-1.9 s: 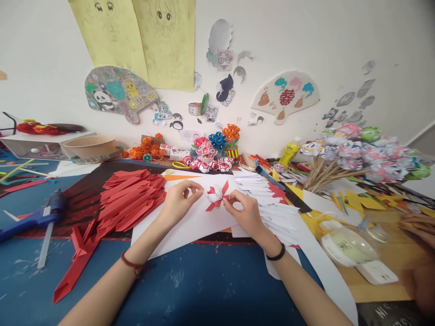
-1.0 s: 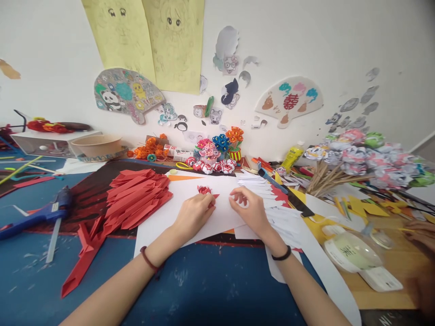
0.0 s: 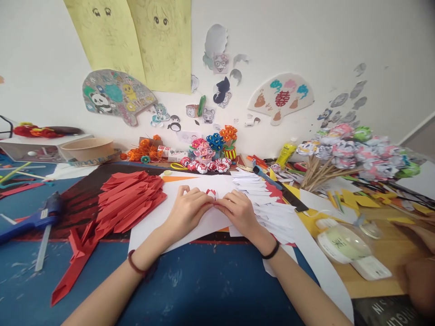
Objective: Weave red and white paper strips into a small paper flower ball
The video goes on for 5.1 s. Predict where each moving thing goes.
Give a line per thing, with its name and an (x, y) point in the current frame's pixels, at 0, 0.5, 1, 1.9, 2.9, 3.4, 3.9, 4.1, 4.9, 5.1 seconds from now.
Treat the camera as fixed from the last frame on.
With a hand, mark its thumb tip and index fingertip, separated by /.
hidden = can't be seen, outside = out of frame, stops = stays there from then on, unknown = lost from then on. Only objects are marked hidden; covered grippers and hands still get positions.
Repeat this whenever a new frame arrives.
red and white woven paper flower ball: (211, 196) (211, 199) (212, 199) (213, 200) (213, 198) (210, 201) (212, 199) (212, 199) (214, 204) (216, 204)
right hand: (217, 205)/(215, 203) (220, 206)/(216, 208) (220, 207)/(217, 211) (221, 204)/(218, 210) (217, 204)/(219, 204) (216, 210)/(214, 215) (219, 205)/(220, 212) (218, 204)/(219, 209) (215, 207)/(218, 211) (217, 204)/(222, 211)

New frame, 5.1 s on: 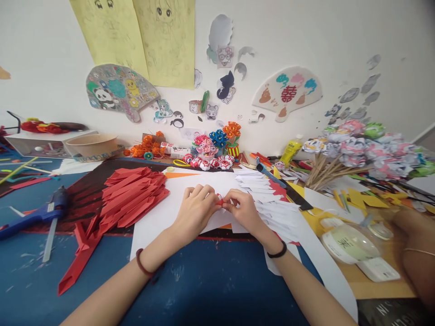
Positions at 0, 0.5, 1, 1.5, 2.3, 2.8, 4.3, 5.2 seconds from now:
red and white woven paper flower ball: (219, 200) (220, 200) (221, 194) (219, 193) (219, 196) (214, 197) (210, 198) (216, 190)
left hand: (221, 204)/(217, 204) (219, 203)/(215, 205) (220, 203)/(220, 202) (215, 204)/(219, 204) (220, 203)/(217, 203) (216, 195)/(215, 200) (210, 191)/(211, 199) (216, 203)/(214, 202)
right hand: (220, 201)/(225, 207) (227, 203)/(225, 208) (230, 199)/(228, 209) (225, 201)/(230, 209) (225, 198)/(227, 205) (220, 204)/(221, 209) stops

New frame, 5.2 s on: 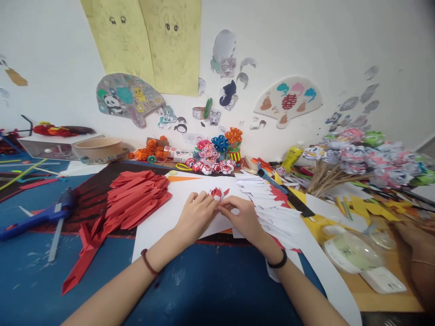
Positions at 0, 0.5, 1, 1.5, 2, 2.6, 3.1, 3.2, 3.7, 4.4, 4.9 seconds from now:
right hand: (218, 207)/(219, 208) (217, 209)/(221, 207) (220, 208)/(220, 205) (222, 208)/(223, 209) (227, 204)/(223, 205) (226, 205)/(221, 205) (225, 206)/(219, 205) (225, 207)/(219, 204) (223, 207)/(222, 214) (223, 208)/(222, 214) (224, 203)/(223, 207)

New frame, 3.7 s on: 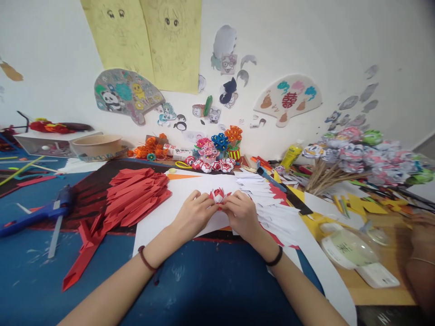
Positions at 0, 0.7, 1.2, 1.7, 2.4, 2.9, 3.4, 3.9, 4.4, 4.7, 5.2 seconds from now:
left hand: (216, 208)/(218, 209) (213, 207)/(217, 210) (216, 202)/(216, 203) (213, 202)/(218, 203) (217, 199)/(217, 200) (213, 197)/(214, 198) (218, 195)/(214, 200) (217, 196)/(217, 201) (216, 194)/(217, 196) (215, 194)/(217, 197) (214, 193)/(214, 198)
right hand: (223, 204)/(222, 211) (223, 205)/(222, 211) (224, 201)/(223, 204) (229, 200)/(225, 205) (227, 197)/(226, 201) (220, 201)/(225, 203) (223, 202)/(222, 205) (220, 205)/(218, 207) (221, 208)/(218, 211) (220, 208)/(217, 211) (217, 207)/(220, 202)

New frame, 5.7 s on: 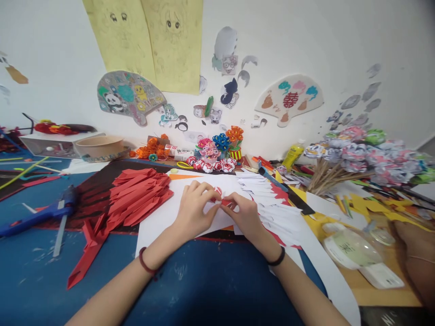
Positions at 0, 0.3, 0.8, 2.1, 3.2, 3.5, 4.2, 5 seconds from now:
left hand: (218, 202)/(219, 201) (223, 211)/(224, 205) (216, 202)/(215, 199) (219, 204)/(219, 202) (218, 210)/(217, 212) (218, 218)/(216, 220) (217, 205)/(217, 211) (219, 202)/(217, 203)
right hand: (220, 205)/(224, 204) (223, 203)/(223, 203) (223, 202)/(217, 199) (225, 203)/(221, 202) (228, 207)/(221, 210) (228, 211)/(221, 218) (229, 202)/(226, 207) (222, 206)/(223, 209)

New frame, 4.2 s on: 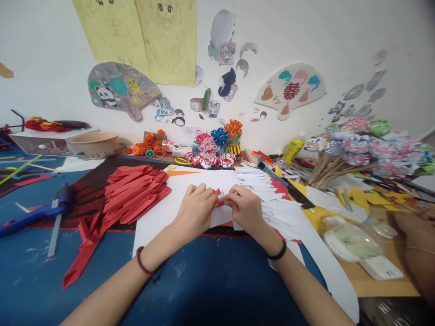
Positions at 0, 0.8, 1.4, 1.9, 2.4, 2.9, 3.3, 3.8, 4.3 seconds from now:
red and white woven paper flower ball: (220, 197) (219, 192) (220, 199) (219, 198) (208, 186) (224, 196) (226, 196) (223, 196) (222, 199)
left hand: (215, 201)/(215, 207) (217, 197)/(215, 199) (218, 196)/(216, 199) (216, 194)/(216, 197) (205, 181)/(204, 185) (220, 192)/(219, 193) (223, 204)/(222, 200) (215, 200)/(218, 203) (211, 204)/(216, 204)
right hand: (227, 197)/(225, 203) (220, 201)/(221, 205) (220, 209)/(224, 215) (221, 211)/(223, 216) (216, 204)/(222, 200) (232, 195)/(217, 196) (224, 198)/(220, 200) (218, 202)/(218, 188) (217, 204)/(216, 190)

